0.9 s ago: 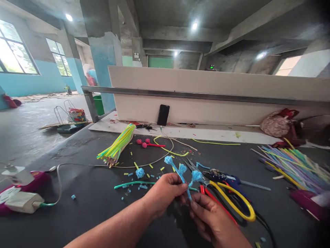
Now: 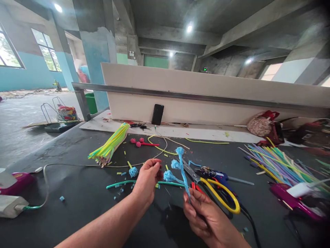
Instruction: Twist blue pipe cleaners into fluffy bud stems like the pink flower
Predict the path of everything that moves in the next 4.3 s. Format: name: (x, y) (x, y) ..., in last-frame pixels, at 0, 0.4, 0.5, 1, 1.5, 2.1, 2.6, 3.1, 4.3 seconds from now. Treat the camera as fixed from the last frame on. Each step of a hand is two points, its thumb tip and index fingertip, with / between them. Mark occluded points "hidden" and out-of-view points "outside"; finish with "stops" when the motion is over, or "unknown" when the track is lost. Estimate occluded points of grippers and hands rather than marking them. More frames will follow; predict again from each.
blue pipe cleaner bud stem: (182, 174) (179, 174) (175, 175) (173, 176) (173, 177) (182, 190) (181, 169) (171, 148) (160, 162)
pink pipe cleaner flower: (143, 143) (143, 143) (143, 143) (143, 143) (143, 143) (143, 143) (143, 143) (145, 141) (154, 144)
left hand: (162, 162)/(160, 163) (162, 158)/(173, 167) (167, 162)/(174, 169) (173, 169)/(173, 171) (173, 169)/(173, 170) (176, 171)/(182, 181) (144, 138)/(143, 138) (141, 138)/(140, 135) (159, 157)/(156, 164)
right hand: (187, 194)/(186, 200) (186, 194)/(185, 199) (184, 195)/(183, 202) (186, 198)/(184, 201) (182, 199)/(178, 200) (184, 194)/(184, 197) (181, 173)/(181, 170) (170, 151)/(170, 149) (159, 168)/(161, 166)

